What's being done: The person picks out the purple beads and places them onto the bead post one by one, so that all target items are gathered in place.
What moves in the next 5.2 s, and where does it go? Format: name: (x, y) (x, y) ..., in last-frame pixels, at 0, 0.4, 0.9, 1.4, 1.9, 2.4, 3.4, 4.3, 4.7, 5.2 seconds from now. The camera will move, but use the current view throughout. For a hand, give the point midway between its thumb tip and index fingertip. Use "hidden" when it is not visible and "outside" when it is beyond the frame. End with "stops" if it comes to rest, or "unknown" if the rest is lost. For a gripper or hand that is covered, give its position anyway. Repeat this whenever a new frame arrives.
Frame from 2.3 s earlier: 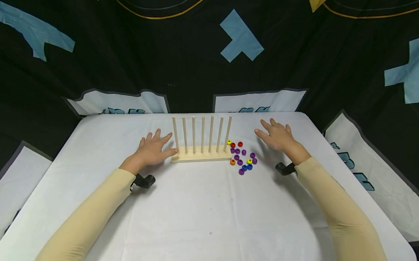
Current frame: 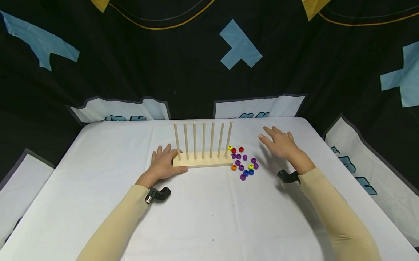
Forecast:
right hand: (256, 131) (254, 132) (251, 138) (247, 149) (248, 156) (248, 158) (246, 160) (246, 160) (246, 159) (247, 154)

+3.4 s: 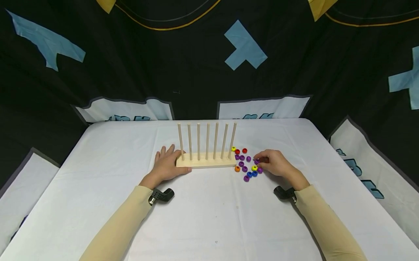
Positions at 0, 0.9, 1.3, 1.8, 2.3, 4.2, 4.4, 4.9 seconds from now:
purple bead: (257, 162) (257, 162) (257, 161) (258, 155) (256, 147) (236, 118) stops
right hand: (250, 162) (250, 161) (250, 160) (251, 156) (248, 148) (229, 120) stops

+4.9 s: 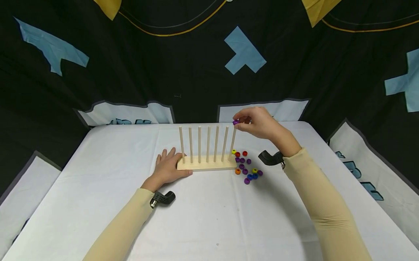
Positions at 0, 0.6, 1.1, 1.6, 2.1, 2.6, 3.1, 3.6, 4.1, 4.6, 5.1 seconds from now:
purple bead: (236, 123) (234, 129) (229, 160) stops
right hand: (229, 125) (230, 126) (230, 126) (234, 128) (239, 134) (242, 143) (243, 151) (242, 157) (242, 161) stops

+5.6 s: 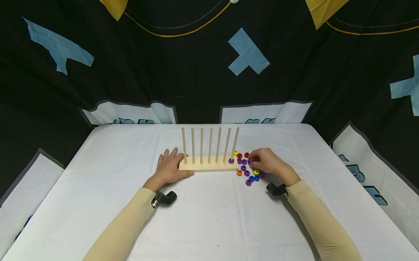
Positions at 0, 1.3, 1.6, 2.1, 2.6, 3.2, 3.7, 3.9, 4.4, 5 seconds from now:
purple bead: (250, 161) (247, 154) (247, 150) (248, 142) (247, 136) (245, 127) (242, 122) (241, 123) (239, 124) (238, 126)
right hand: (244, 162) (241, 155) (242, 150) (242, 144) (242, 138) (241, 128) (238, 123) (237, 123) (234, 125) (234, 126)

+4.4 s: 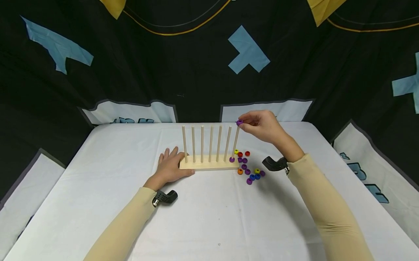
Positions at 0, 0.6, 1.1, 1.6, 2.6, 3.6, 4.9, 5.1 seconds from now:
purple bead: (239, 123) (238, 124) (239, 124) (238, 126) (232, 157) stops
right hand: (235, 124) (234, 125) (234, 125) (235, 126) (238, 128) (242, 142) (241, 159) (240, 159)

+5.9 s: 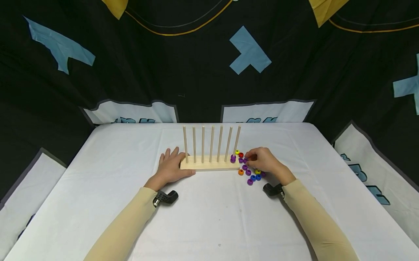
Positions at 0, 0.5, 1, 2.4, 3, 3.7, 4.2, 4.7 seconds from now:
purple bead: (245, 161) (245, 160) (245, 160) (246, 145) (248, 135) (245, 124) (242, 123) (240, 124)
right hand: (240, 161) (239, 161) (239, 161) (240, 146) (242, 135) (240, 124) (236, 123) (235, 124)

